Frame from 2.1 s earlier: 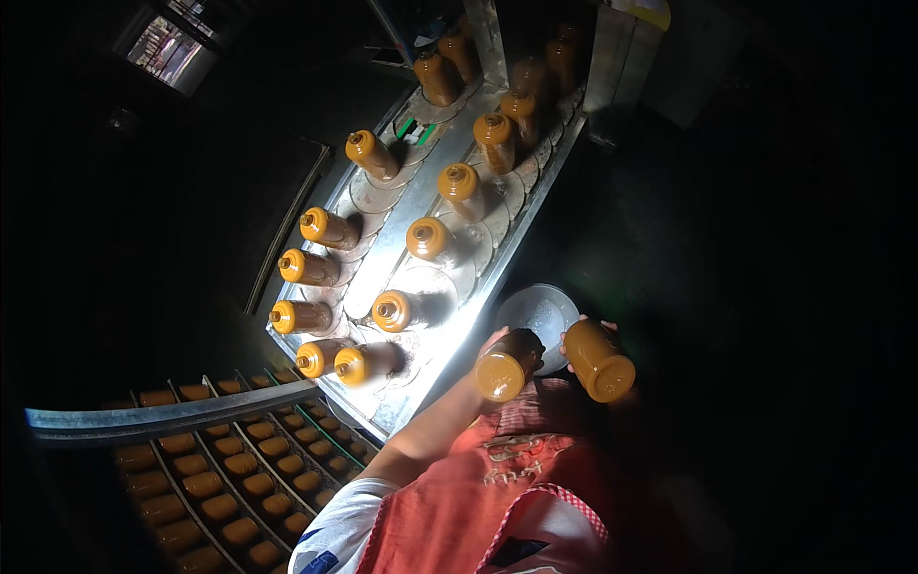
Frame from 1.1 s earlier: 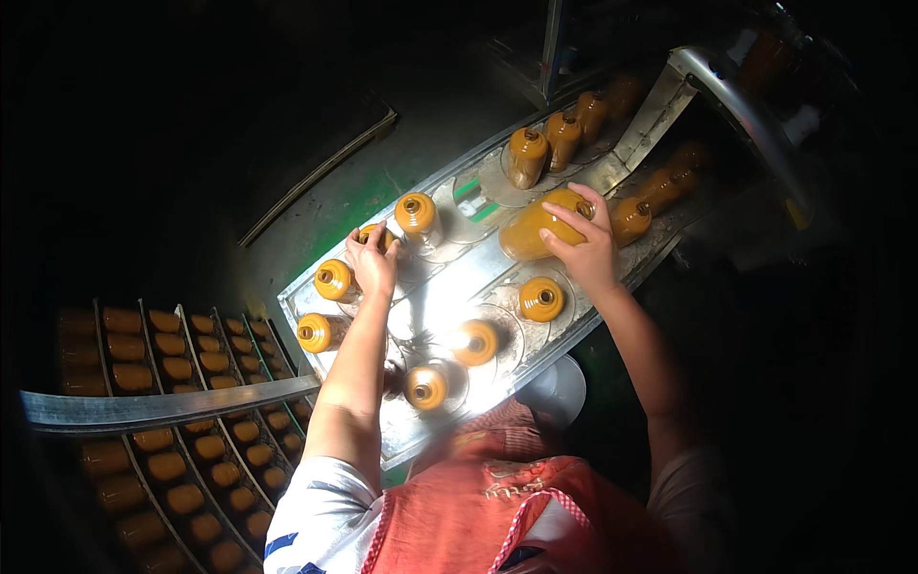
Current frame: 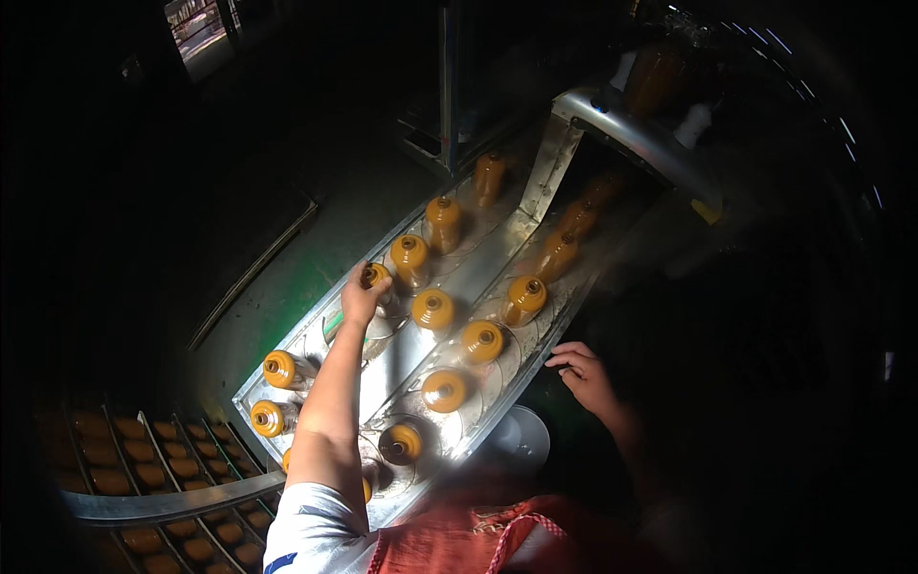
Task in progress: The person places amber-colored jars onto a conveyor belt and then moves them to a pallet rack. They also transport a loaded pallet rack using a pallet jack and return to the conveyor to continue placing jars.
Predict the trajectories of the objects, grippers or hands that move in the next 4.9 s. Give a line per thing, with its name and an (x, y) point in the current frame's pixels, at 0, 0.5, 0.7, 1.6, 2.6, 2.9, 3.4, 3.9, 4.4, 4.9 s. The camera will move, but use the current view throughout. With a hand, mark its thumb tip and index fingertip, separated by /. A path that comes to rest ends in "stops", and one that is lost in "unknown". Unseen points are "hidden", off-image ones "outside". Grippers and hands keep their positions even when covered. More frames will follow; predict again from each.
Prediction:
amber jar: hidden hidden hidden hidden hidden outside (474, 515) (478, 463) (457, 445) (356, 226)
amber jar: hidden hidden hidden hidden hidden outside (547, 525) (556, 498) (561, 476) hidden
left hand: (383, 280)/(364, 262) (304, 311)/(288, 299) (384, 432)/(404, 412) unknown
right hand: (563, 377)/(548, 367) (592, 447)/(584, 437) (564, 469)/(552, 463) outside unknown

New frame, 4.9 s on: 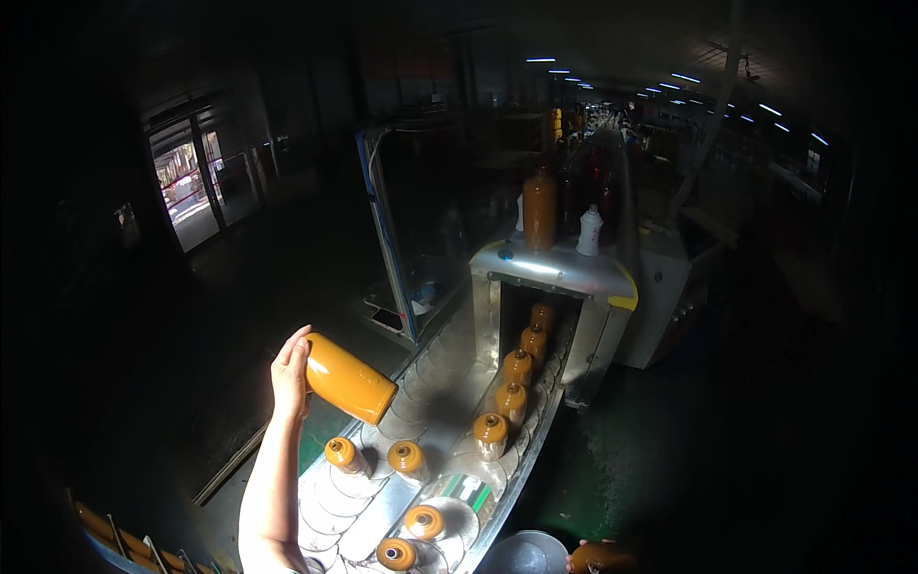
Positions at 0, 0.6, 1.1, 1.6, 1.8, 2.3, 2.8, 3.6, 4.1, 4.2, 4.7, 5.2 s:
amber jar: (407, 461) (407, 461) (407, 461) (407, 461) (412, 446) (368, 447) (322, 454) (365, 516) stops
amber jar: (349, 377) (380, 379) (392, 441) (319, 499) stops
amber jar: hidden hidden hidden (573, 406) (427, 371) (395, 406) (315, 559) stops
left hand: (304, 338)/(312, 330) (384, 364)/(376, 346) (403, 443)/(395, 426) (391, 431)/(385, 408) (417, 452)/(406, 428) (366, 447)/(358, 431) (322, 452)/(311, 440) unknown

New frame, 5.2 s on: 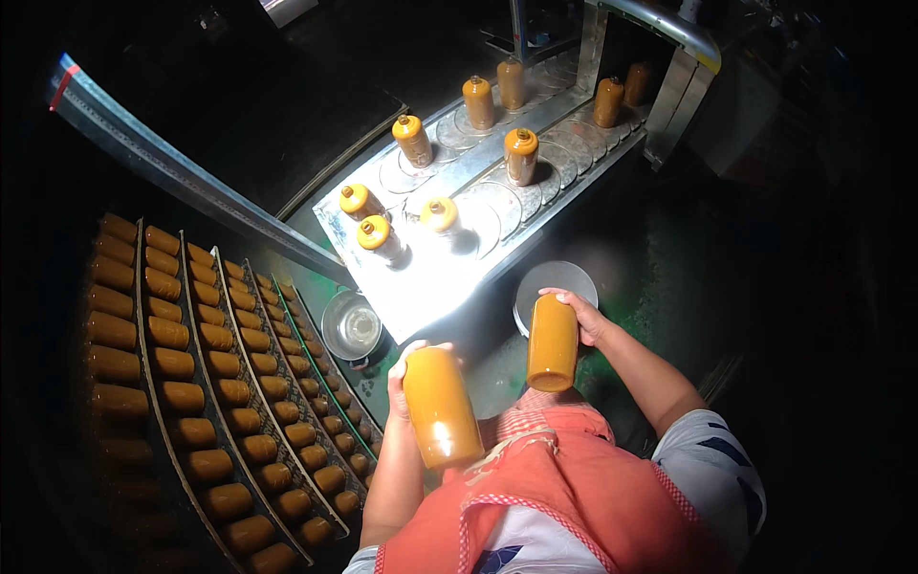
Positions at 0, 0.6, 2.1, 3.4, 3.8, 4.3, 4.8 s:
amber jar: (440, 406) (573, 220) (425, 85) hidden hidden hidden hidden
amber jar: (552, 342) (629, 267) (459, 76) hidden hidden hidden hidden
amber jar: hidden hidden hidden (191, 553) (187, 545) (184, 541) (163, 525)
left hand: (398, 368)/(423, 350) (564, 239)/(577, 244) (445, 85)/(446, 83) (171, 553)/(158, 555) (161, 534)/(153, 529) (161, 528)/(156, 533) (143, 513)/(137, 519)
right hand: (555, 301)/(537, 300) (615, 260)/(602, 258) (581, 178)/(578, 164) (138, 435)/(125, 439) (106, 414)/(97, 411) (111, 423)/(103, 419) (101, 399)/(92, 400)

